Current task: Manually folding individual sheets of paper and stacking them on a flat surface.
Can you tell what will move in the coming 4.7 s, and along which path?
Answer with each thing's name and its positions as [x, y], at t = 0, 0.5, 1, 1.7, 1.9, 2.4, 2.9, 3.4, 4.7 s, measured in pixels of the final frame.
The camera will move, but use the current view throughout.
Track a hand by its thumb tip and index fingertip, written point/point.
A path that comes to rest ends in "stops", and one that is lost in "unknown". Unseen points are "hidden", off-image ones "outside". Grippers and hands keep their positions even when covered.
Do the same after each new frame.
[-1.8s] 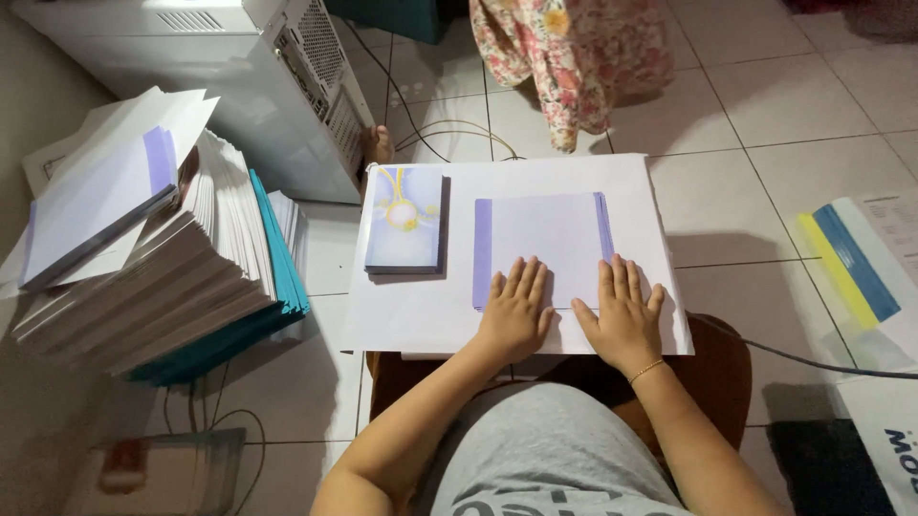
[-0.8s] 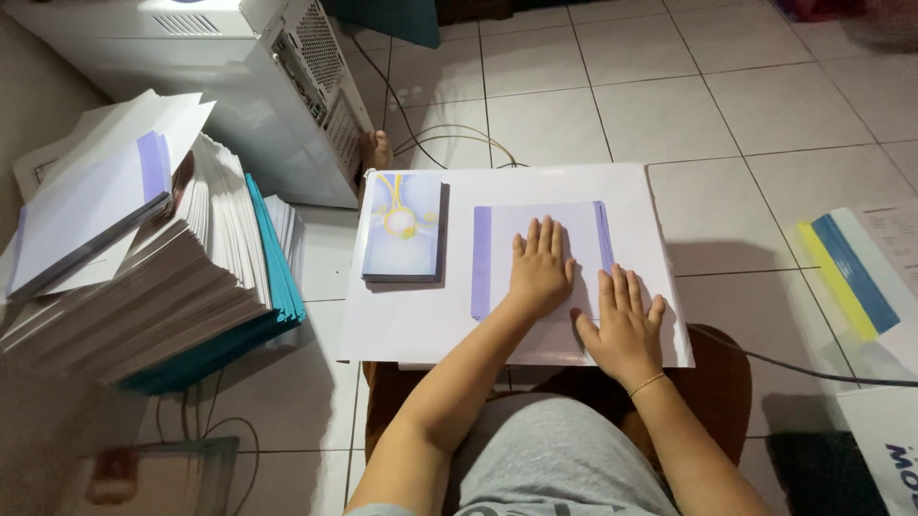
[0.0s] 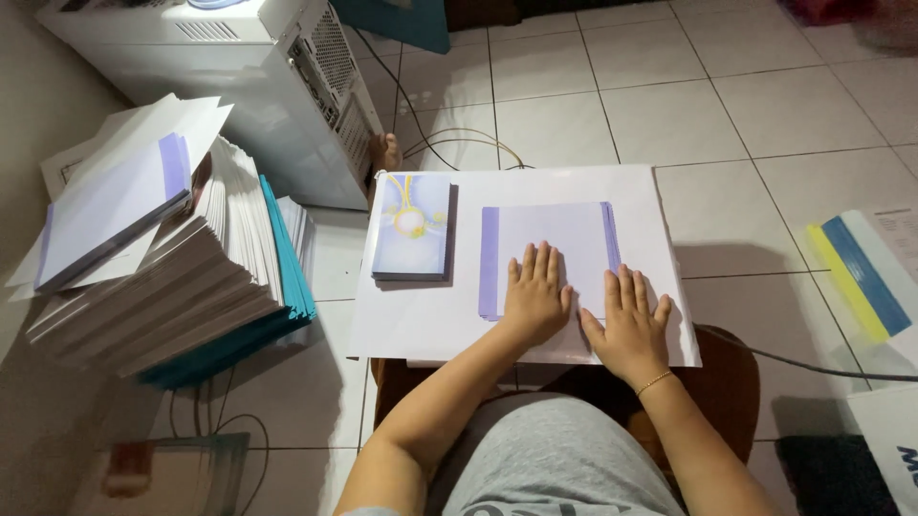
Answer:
lavender folded card with gold ornament cover: [412, 224] [412, 224] [412, 224] [412, 224] [412, 224] [412, 224] [412, 224] [412, 224] [439, 220]
left hand: [570, 287]/[554, 253] [572, 267]/[553, 236] [518, 311]/[495, 279] [578, 282]/[566, 247] [543, 311]/[528, 273] [540, 315]/[546, 279] [536, 306]/[520, 267] [451, 282]/[446, 265] [454, 242]/[425, 233]
right hand: [583, 309]/[608, 275] [585, 314]/[607, 274] [582, 309]/[608, 275] [584, 312]/[606, 275] [580, 311]/[605, 274] [551, 314]/[554, 280] [547, 306]/[570, 272] [545, 303]/[574, 268] [458, 262]/[461, 247]

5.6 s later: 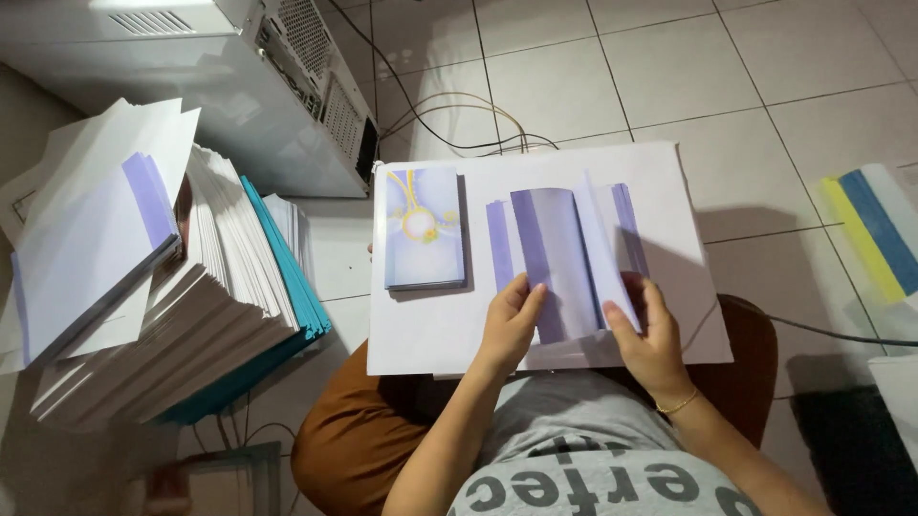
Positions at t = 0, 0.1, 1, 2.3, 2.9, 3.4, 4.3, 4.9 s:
lavender folded card with gold ornament cover: [574, 262] [582, 263] [583, 274] [569, 271] [576, 295] stops
left hand: [534, 289]/[543, 281] [524, 282]/[523, 271] [568, 318]/[511, 269] [543, 286]/[506, 259] [547, 287]/[502, 258] [551, 302]/[502, 266] [555, 318]/[504, 280] [544, 301]/[507, 267]
right hand: [604, 305]/[622, 278] [623, 297]/[645, 275] [608, 281]/[645, 251] [609, 264]/[619, 251] [610, 265]/[621, 250] [606, 277]/[623, 244] [609, 292]/[631, 257] [536, 229]/[551, 196]

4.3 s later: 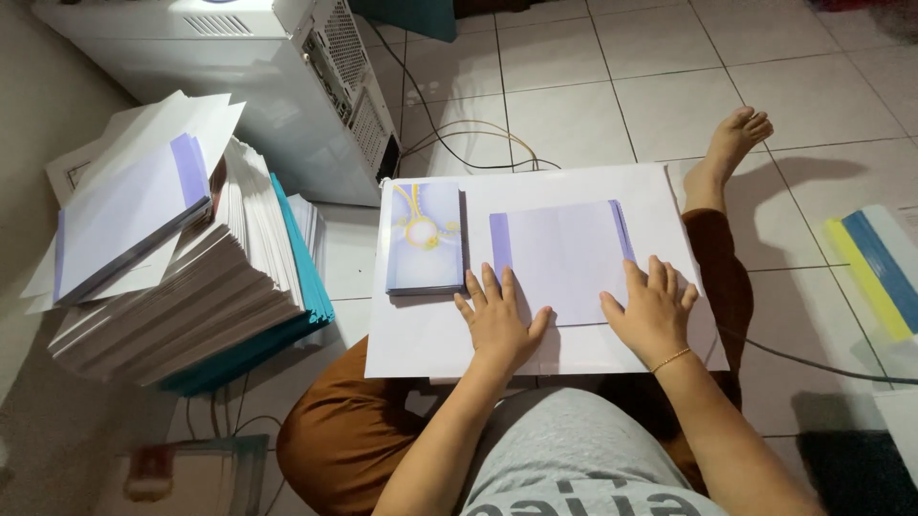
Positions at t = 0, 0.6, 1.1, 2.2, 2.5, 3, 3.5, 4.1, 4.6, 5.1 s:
left hand: [549, 309]/[504, 273] [540, 293]/[507, 262] stops
right hand: [604, 293]/[627, 263] [537, 231]/[554, 203] [608, 306]/[630, 276] [604, 318]/[626, 286] [544, 282]/[552, 250] [554, 306]/[563, 270] [558, 314]/[571, 277] [552, 310]/[561, 274] [560, 320]/[575, 283] [545, 263]/[560, 232]

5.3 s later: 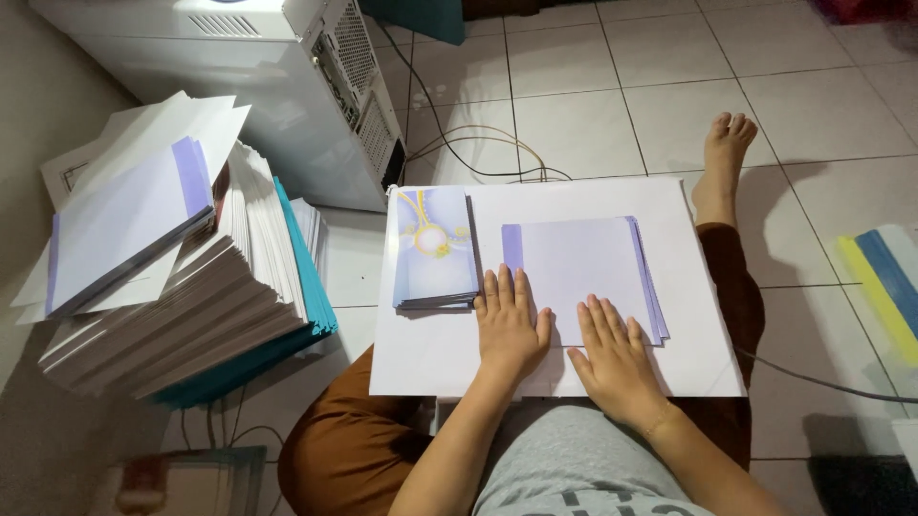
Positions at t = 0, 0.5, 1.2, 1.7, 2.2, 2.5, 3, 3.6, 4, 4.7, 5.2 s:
left hand: [547, 310]/[519, 274] [548, 309]/[519, 273] [548, 310]/[519, 273] [549, 308]/[521, 273] [560, 312]/[524, 276] [569, 316]/[526, 280] [604, 242]/[578, 213] [545, 325]/[517, 288] [602, 256]/[580, 222] [534, 337]/[508, 298] [605, 258]/[583, 224]
right hand: [570, 349]/[579, 309] [566, 331]/[580, 295] [580, 350]/[590, 310] [557, 297]/[570, 263] [567, 314]/[576, 277] [612, 311]/[635, 279] [617, 315]/[636, 279] stops

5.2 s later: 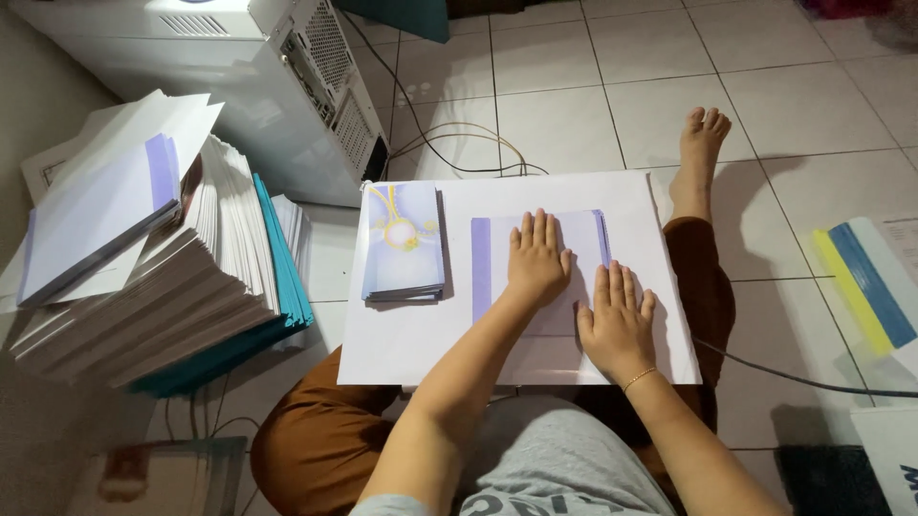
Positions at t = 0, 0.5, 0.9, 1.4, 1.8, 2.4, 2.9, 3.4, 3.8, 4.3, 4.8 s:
left hand: [569, 251]/[549, 219] [553, 334]/[547, 292] [516, 338]/[501, 297] [568, 236]/[550, 207] [546, 329]/[538, 289] [563, 293]/[551, 255] [567, 292]/[554, 253] [513, 332]/[496, 294] [564, 244]/[547, 213] [530, 310]/[514, 273] [523, 297]/[486, 265]
right hand: [580, 305]/[599, 272] [578, 302]/[599, 270] [577, 303]/[599, 270] [579, 305]/[599, 272] [577, 302]/[598, 271] [577, 302]/[599, 271] [578, 303]/[599, 271] [577, 302]/[598, 272] [578, 303]/[598, 272] [576, 301]/[598, 271] [557, 297]/[592, 266]

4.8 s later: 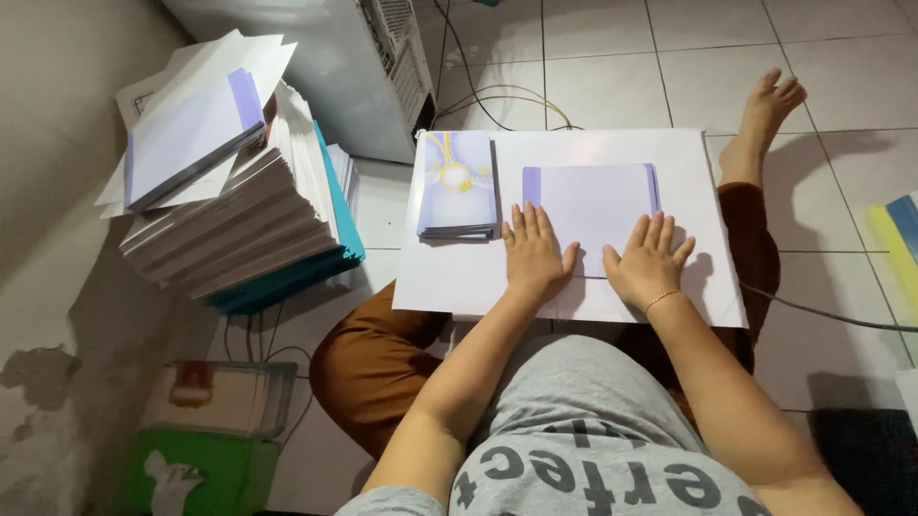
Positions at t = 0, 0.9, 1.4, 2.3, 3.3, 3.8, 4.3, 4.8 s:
lavender folded card with gold ornament cover: [458, 179] [458, 179] [462, 182] [610, 191] [590, 223] stops
left hand: [576, 243]/[539, 212] [455, 223]/[432, 205] [454, 224]/[418, 213] [538, 225]/[543, 200] [568, 229]/[549, 197] [563, 225]/[549, 195] stops
right hand: [608, 247]/[645, 220] [506, 226]/[513, 209] [494, 215]/[509, 199] [641, 233]/[676, 208] [583, 255]/[587, 225] [577, 231]/[596, 201] [605, 288]/[624, 246] [576, 205]/[593, 178]

